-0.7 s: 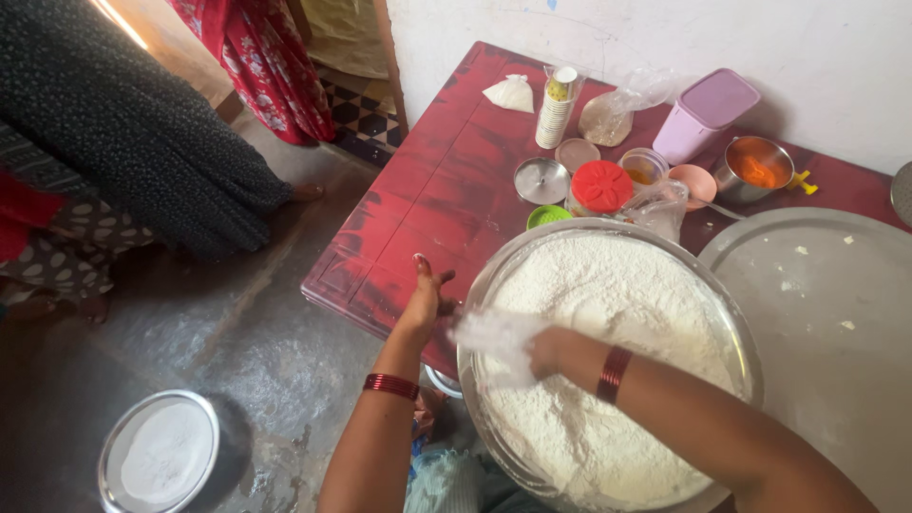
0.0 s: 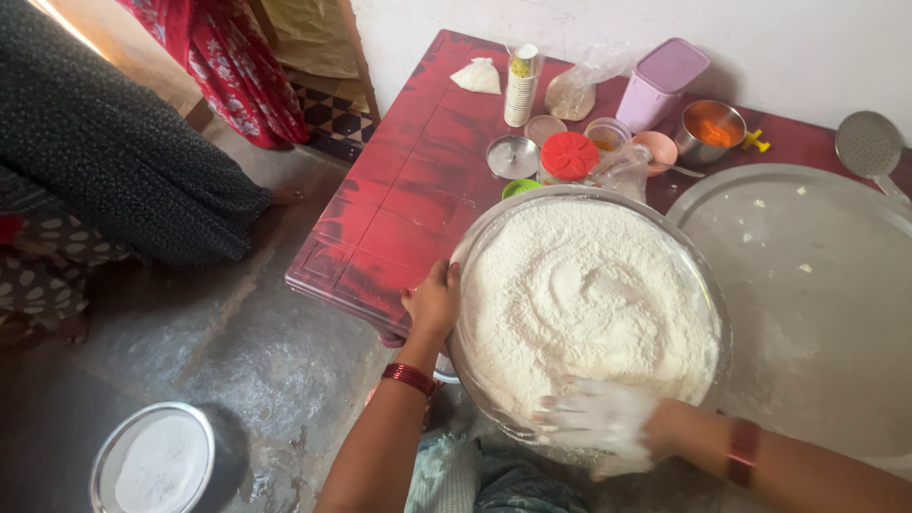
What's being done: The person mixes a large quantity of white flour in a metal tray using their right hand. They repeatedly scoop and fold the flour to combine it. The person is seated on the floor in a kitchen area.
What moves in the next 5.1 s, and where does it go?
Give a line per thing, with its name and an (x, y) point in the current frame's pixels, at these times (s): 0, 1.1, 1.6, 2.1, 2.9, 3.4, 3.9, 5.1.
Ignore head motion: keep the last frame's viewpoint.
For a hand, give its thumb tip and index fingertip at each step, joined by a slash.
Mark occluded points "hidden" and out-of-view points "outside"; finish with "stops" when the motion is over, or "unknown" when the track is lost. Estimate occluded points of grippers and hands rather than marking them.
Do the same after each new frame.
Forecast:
left hand: (455, 265)/(449, 264) (460, 264)/(458, 275) (456, 263)/(462, 274) (454, 268)/(452, 281) (456, 269)/(451, 279) (466, 274)/(454, 288) (465, 273)/(452, 286) (454, 265)/(461, 277)
right hand: (594, 482)/(543, 434) (567, 296)/(573, 286) (481, 281)/(486, 276) (544, 214)/(549, 213) (592, 295)/(591, 279) (617, 215)/(616, 221) (666, 306)/(670, 287) (537, 202)/(547, 197)

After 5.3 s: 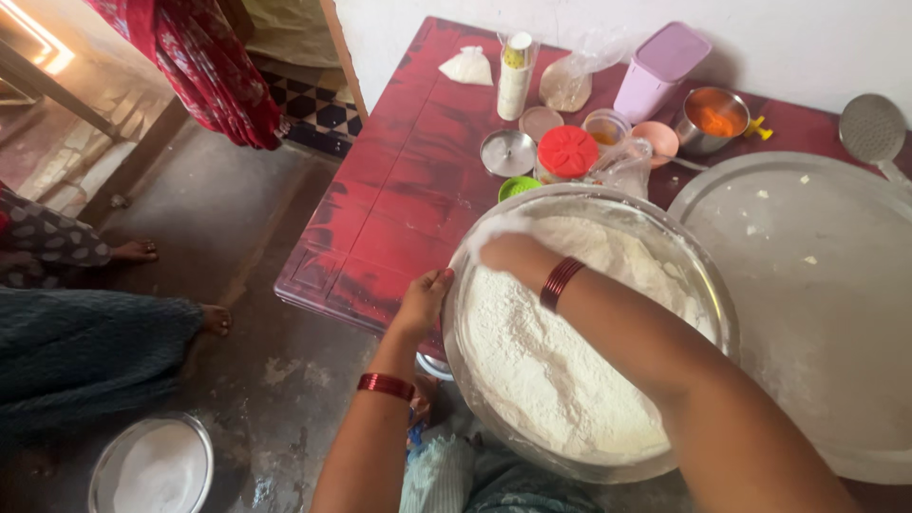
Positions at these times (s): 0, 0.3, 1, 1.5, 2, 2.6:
steel basin of white flour: (590, 332) (590, 329) (587, 326) (580, 322) (567, 310) (525, 310)
left hand: (449, 272)/(457, 282) (448, 272)/(457, 281) (448, 269)/(447, 291) (460, 269)/(445, 284) (453, 262)/(440, 278) (483, 259)/(430, 243)
right hand: (477, 253)/(486, 245) (463, 338)/(472, 327) (537, 416)/(508, 391) (616, 320)/(619, 306) (613, 305)/(616, 307) (622, 358)/(609, 334)

